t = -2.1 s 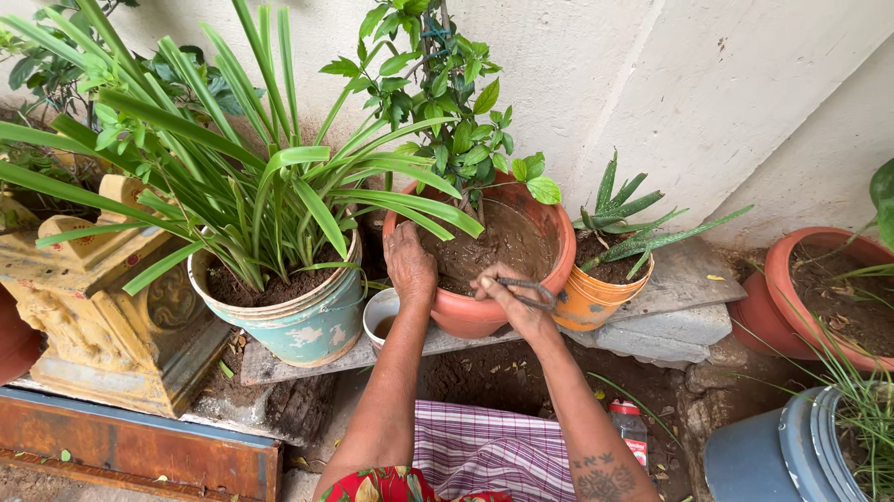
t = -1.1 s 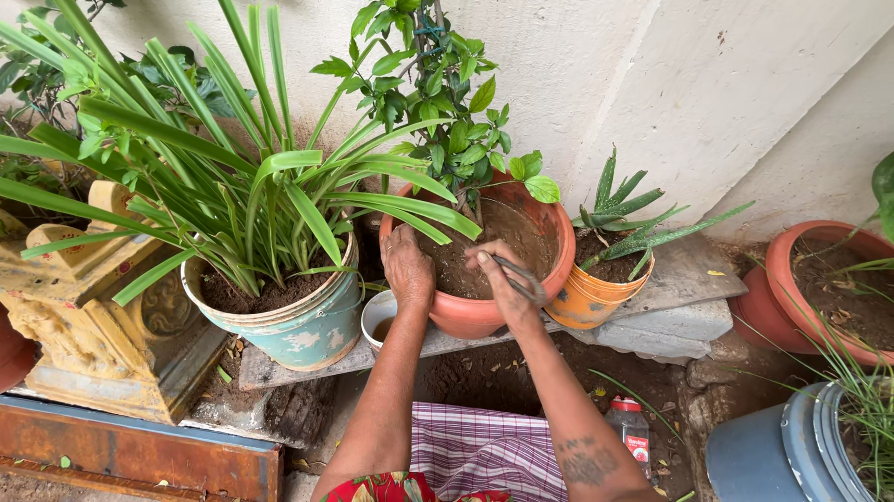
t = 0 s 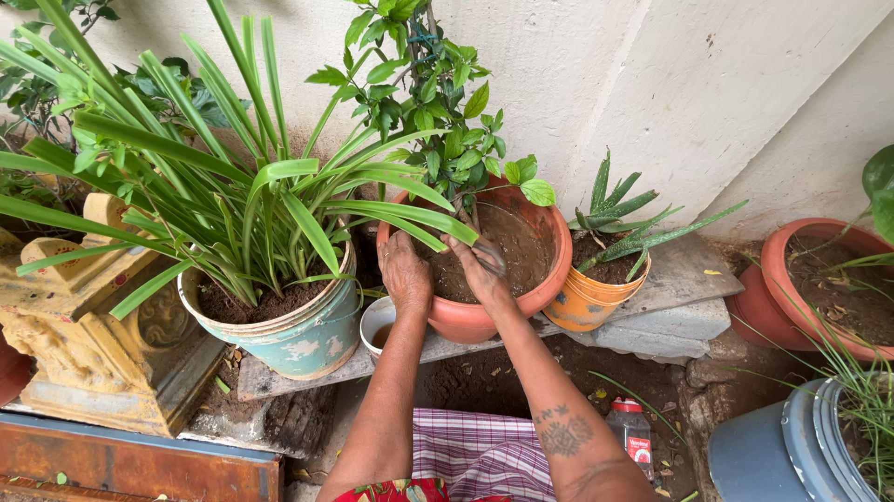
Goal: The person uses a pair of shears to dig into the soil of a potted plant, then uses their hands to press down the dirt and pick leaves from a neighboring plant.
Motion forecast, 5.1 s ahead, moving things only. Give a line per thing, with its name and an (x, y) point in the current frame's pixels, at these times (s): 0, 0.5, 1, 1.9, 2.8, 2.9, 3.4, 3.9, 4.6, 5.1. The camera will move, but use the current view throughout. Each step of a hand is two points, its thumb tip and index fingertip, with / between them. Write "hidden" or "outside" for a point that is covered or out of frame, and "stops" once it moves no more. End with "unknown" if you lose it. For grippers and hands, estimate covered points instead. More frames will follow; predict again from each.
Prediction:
metal digging tool with loop handle: (482, 255) (537, 263) (539, 309) (628, 282) (626, 288) (652, 285) (672, 291) (667, 298) (657, 310) (663, 288)
right hand: (454, 241)/(446, 234) (501, 266)/(498, 278) (516, 295)/(518, 301) (619, 262)/(609, 264) (606, 270)/(597, 277) (626, 272)/(619, 280) (650, 271)/(643, 276) (646, 278)/(637, 280) (626, 290)/(616, 292) (638, 276)/(628, 275)

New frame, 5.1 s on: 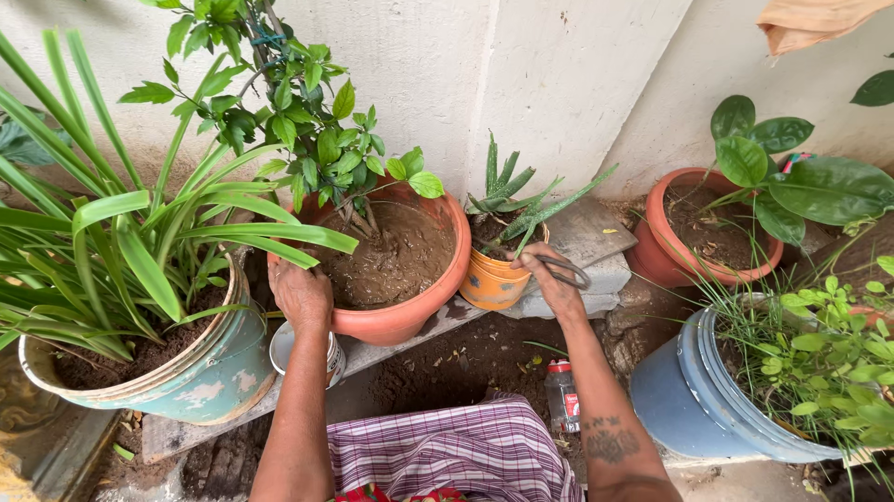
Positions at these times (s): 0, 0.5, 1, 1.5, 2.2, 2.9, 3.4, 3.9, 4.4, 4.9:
metal digging tool with loop handle: (556, 266) (582, 283) (547, 285) (543, 263) (543, 298) (588, 273) (574, 244) (592, 283) (581, 299) (538, 277)
right hand: (532, 258)/(524, 259) (555, 272)/(554, 273) (521, 265)/(514, 266) (527, 245)/(521, 247) (520, 276)/(513, 276) (571, 252)/(566, 254) (559, 230)/(555, 231) (573, 267)/(568, 268) (560, 276)/(552, 278) (518, 263)/(512, 267)

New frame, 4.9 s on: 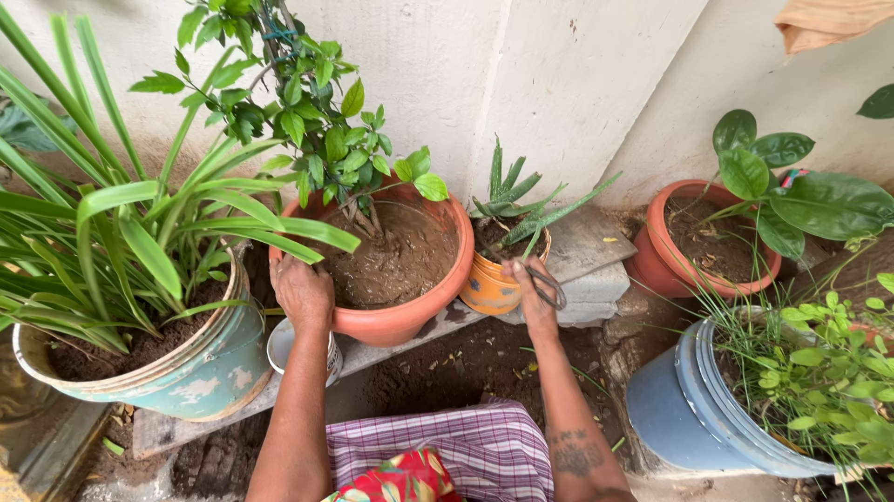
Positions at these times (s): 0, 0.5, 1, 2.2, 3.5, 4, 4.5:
metal digging tool with loop handle: (539, 280) (557, 290) (569, 291) (606, 276) (534, 291) (537, 280) (537, 279)
right hand: (520, 265)/(514, 269) (534, 276)/(528, 281) (551, 272)/(547, 277) (586, 258)/(579, 260) (510, 271)/(504, 273) (514, 266)/(509, 270) (514, 261)/(509, 264)

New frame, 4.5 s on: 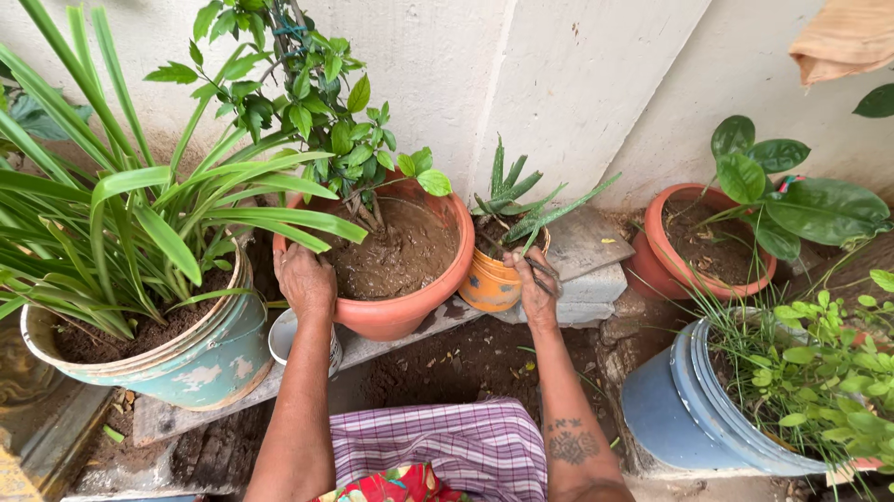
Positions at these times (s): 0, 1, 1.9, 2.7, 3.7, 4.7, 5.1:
metal digging tool with loop handle: (538, 272) (571, 286) (575, 278) (572, 286) (565, 295) (572, 264) (568, 265)
right hand: (516, 254)/(510, 257) (547, 271)/(540, 273) (551, 262)/(545, 265) (546, 267)/(539, 269) (544, 277)/(541, 279) (550, 258)/(555, 257) (503, 245)/(506, 246)

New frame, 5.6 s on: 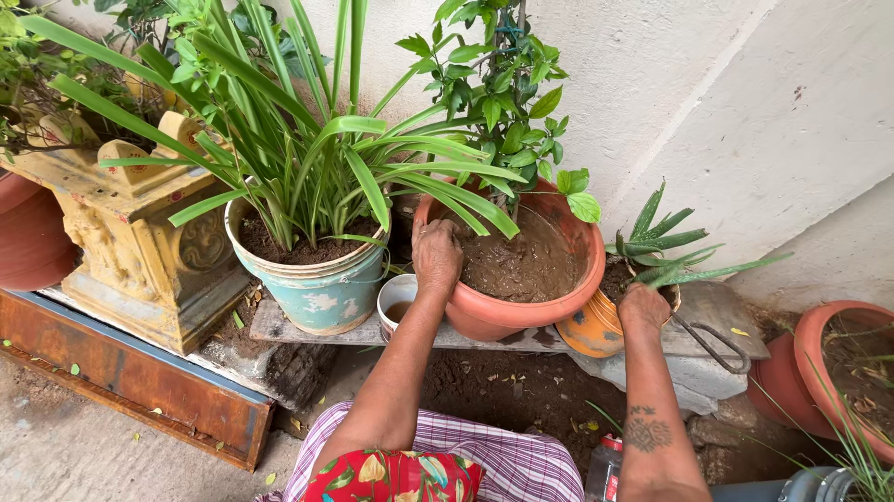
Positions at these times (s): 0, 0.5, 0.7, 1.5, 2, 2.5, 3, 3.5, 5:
metal digging tool with loop handle: (698, 336) (698, 336) (698, 336) (683, 324) (689, 335) (673, 332) (719, 359) (606, 323) (526, 277)
left hand: (450, 236)/(455, 234) (447, 237)/(453, 235) (450, 236)/(454, 233) (445, 238)/(450, 236) (445, 236)/(449, 233) (444, 237)/(450, 233) (444, 238)/(449, 232) (445, 237)/(450, 233) (429, 244)/(422, 213)
right hand: (637, 294)/(631, 296) (629, 353)/(630, 342) (667, 415)/(665, 408) (666, 307)/(664, 307) (666, 315)/(660, 319) (661, 313)/(654, 315) (699, 332)/(694, 323) (565, 297)/(555, 297) (501, 264)/(499, 277)

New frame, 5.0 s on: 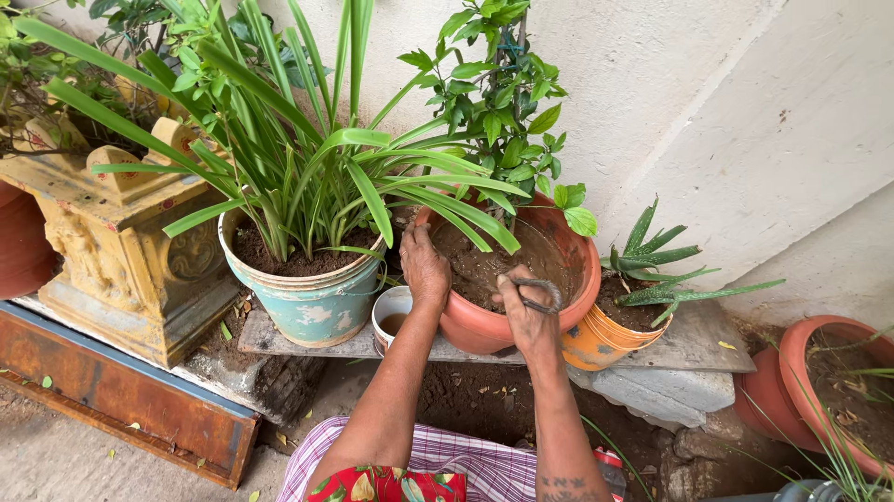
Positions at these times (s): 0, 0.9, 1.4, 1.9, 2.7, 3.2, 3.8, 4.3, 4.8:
metal digging tool with loop handle: (531, 290) (519, 260) (494, 259) (496, 260) (525, 272) (532, 277) (548, 275) stops
left hand: (431, 254)/(425, 223) (431, 256)/(424, 225) (434, 255)/(427, 226) (434, 255)/(426, 227) (290, 240)/(279, 240) (294, 257)/(285, 256) (250, 255)/(256, 237) (245, 240)/(251, 227) (259, 239)/(262, 242)
right hand: (505, 276)/(502, 289) (492, 238)/(487, 229) (482, 242)/(485, 223) (478, 244)/(474, 247) (500, 257)/(491, 261) (507, 253)/(500, 269) (520, 251)/(516, 268) stops

